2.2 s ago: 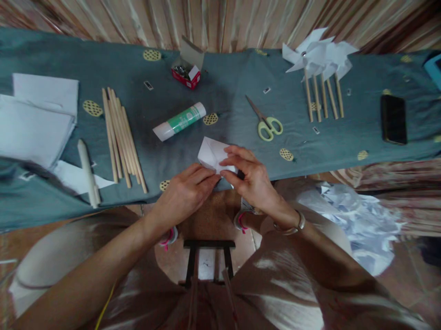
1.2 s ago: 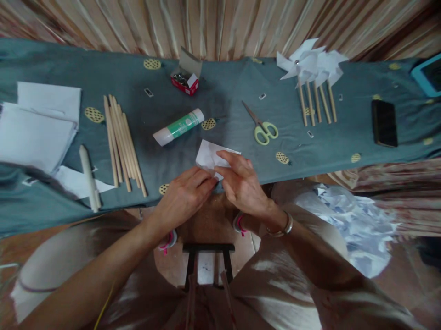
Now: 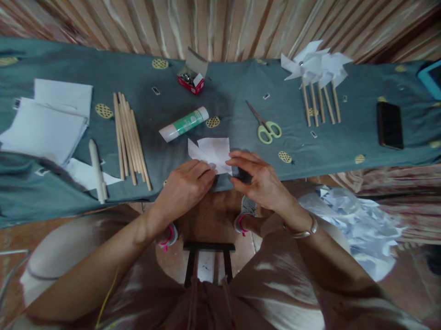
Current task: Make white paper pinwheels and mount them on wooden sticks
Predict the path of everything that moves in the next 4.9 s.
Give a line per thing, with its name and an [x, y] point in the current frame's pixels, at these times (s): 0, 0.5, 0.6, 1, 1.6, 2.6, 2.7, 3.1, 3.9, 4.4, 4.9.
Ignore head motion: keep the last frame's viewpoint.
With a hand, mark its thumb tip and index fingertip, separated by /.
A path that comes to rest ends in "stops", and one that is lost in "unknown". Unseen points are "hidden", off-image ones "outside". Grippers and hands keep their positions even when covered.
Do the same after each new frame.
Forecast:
left hand: [213, 178]/[213, 178] [214, 183]/[218, 177] [213, 184]/[220, 177] [213, 185]/[220, 183] [216, 184]/[217, 184] [217, 185]/[219, 183] [217, 185]/[219, 181] [217, 180]/[218, 178] [216, 179]/[217, 177] [203, 167]/[208, 164] [218, 179]/[217, 177]
right hand: [232, 178]/[224, 166] [225, 173]/[224, 174] [224, 172]/[223, 173] [223, 171]/[222, 170] [223, 172]/[220, 169] [226, 174]/[217, 171] [225, 176]/[215, 172] [225, 173]/[214, 170] [233, 168]/[221, 158] [235, 170]/[226, 163] [235, 173]/[227, 164]

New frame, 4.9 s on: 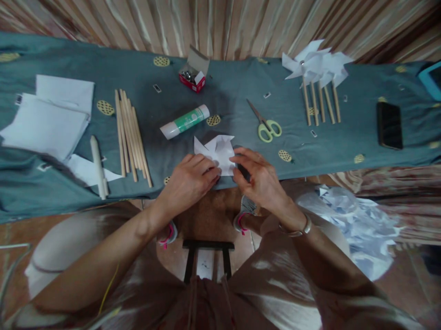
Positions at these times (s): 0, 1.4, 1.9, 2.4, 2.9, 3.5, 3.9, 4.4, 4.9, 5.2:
left hand: [218, 176]/[217, 174] [219, 182]/[220, 181] [219, 182]/[220, 182] [218, 182]/[220, 180] [219, 182]/[221, 180] [218, 181]/[219, 179] [218, 180]/[220, 178] [208, 167]/[213, 166] stops
right hand: [235, 170]/[228, 162] [225, 169]/[225, 170] [223, 170]/[226, 169] [224, 170]/[221, 165] [225, 172]/[217, 168] [228, 170]/[214, 166] [231, 173]/[218, 166] [246, 166]/[233, 157] [240, 163]/[233, 154] [237, 161]/[230, 159]

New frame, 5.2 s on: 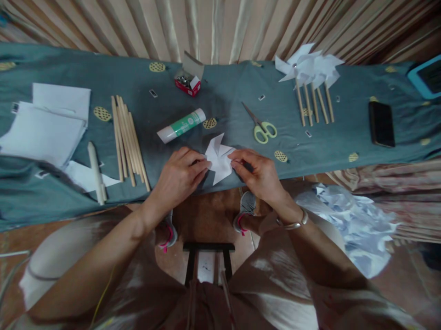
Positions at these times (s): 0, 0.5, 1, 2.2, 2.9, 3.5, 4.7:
white paper pinwheel: [218, 159] [218, 159] [219, 159] [216, 159] [215, 160] [215, 160] [209, 155]
left hand: [207, 169]/[212, 166] [198, 161]/[195, 147] [199, 162]/[201, 160] [219, 161]/[220, 165] [222, 163]/[221, 166] [222, 164]/[220, 169] [213, 159]/[211, 161]
right hand: [233, 164]/[227, 162] [234, 163]/[231, 163] [233, 161]/[234, 160] [229, 167]/[224, 168] [224, 164]/[221, 164] [224, 165]/[222, 162] [215, 162]/[215, 157]

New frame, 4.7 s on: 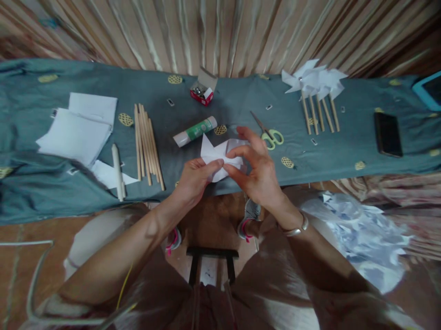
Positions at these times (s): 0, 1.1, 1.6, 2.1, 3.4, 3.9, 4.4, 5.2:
white paper pinwheel: [222, 159] [174, 115] [142, 100] [177, 116] [239, 109] [223, 108] [207, 105] [231, 123]
left hand: [225, 162]/[223, 164] [178, 119]/[174, 121] [148, 101]/[143, 109] [179, 112]/[179, 123] [244, 106]/[238, 114] [231, 111]/[220, 113] [217, 111]/[206, 115] [241, 128]/[236, 125]
right hand: [227, 165]/[227, 160] [210, 100]/[202, 99] [195, 89]/[196, 95] [193, 94]/[195, 98] [232, 156]/[226, 151] [227, 155]/[221, 156] [233, 150]/[229, 153] [243, 133]/[242, 136]

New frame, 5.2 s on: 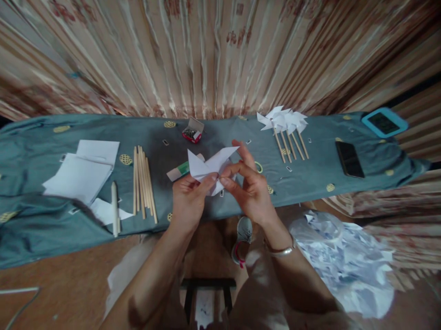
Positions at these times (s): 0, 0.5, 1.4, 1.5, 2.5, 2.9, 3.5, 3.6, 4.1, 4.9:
right hand: [221, 178]/[221, 180] [221, 179]/[222, 179] [220, 178]/[221, 180] [219, 178]/[220, 179] [217, 178]/[228, 152] [216, 180]/[227, 154] [217, 178]/[227, 154] [217, 178]/[227, 155] [217, 177]/[227, 156] [215, 177]/[210, 159]

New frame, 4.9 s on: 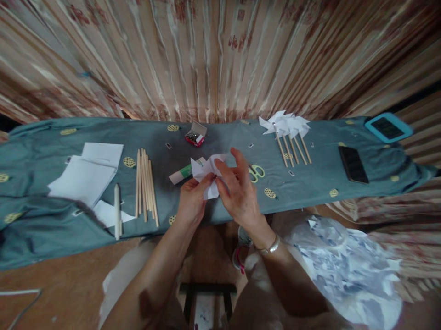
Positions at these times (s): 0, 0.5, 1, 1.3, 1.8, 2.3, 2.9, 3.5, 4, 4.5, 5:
white paper pinwheel: [209, 174] [208, 174] [204, 171] [209, 171] [214, 172] [213, 173] [212, 173] [209, 171] [203, 166] [191, 162] [193, 163]
small metal thumbtack: hidden hidden hidden hidden [220, 179] [220, 180] [220, 180] [232, 169] [241, 162] [227, 180] hidden
left hand: [218, 175]/[215, 175] [214, 173]/[208, 173] [210, 168]/[205, 169] [215, 171]/[211, 172] [220, 174]/[215, 173] [220, 174]/[214, 174] [221, 179]/[214, 175] [214, 176]/[210, 171] [206, 171]/[201, 169] [195, 168]/[187, 166] [198, 168]/[192, 166]
right hand: [218, 182]/[213, 164] [226, 173]/[220, 169] [240, 175]/[233, 170] [222, 189]/[218, 185] [224, 183]/[223, 185] [224, 182]/[223, 187] [223, 182]/[223, 187] [228, 178]/[227, 182] [244, 166]/[240, 165] [231, 181]/[226, 181] [212, 192]/[210, 195]

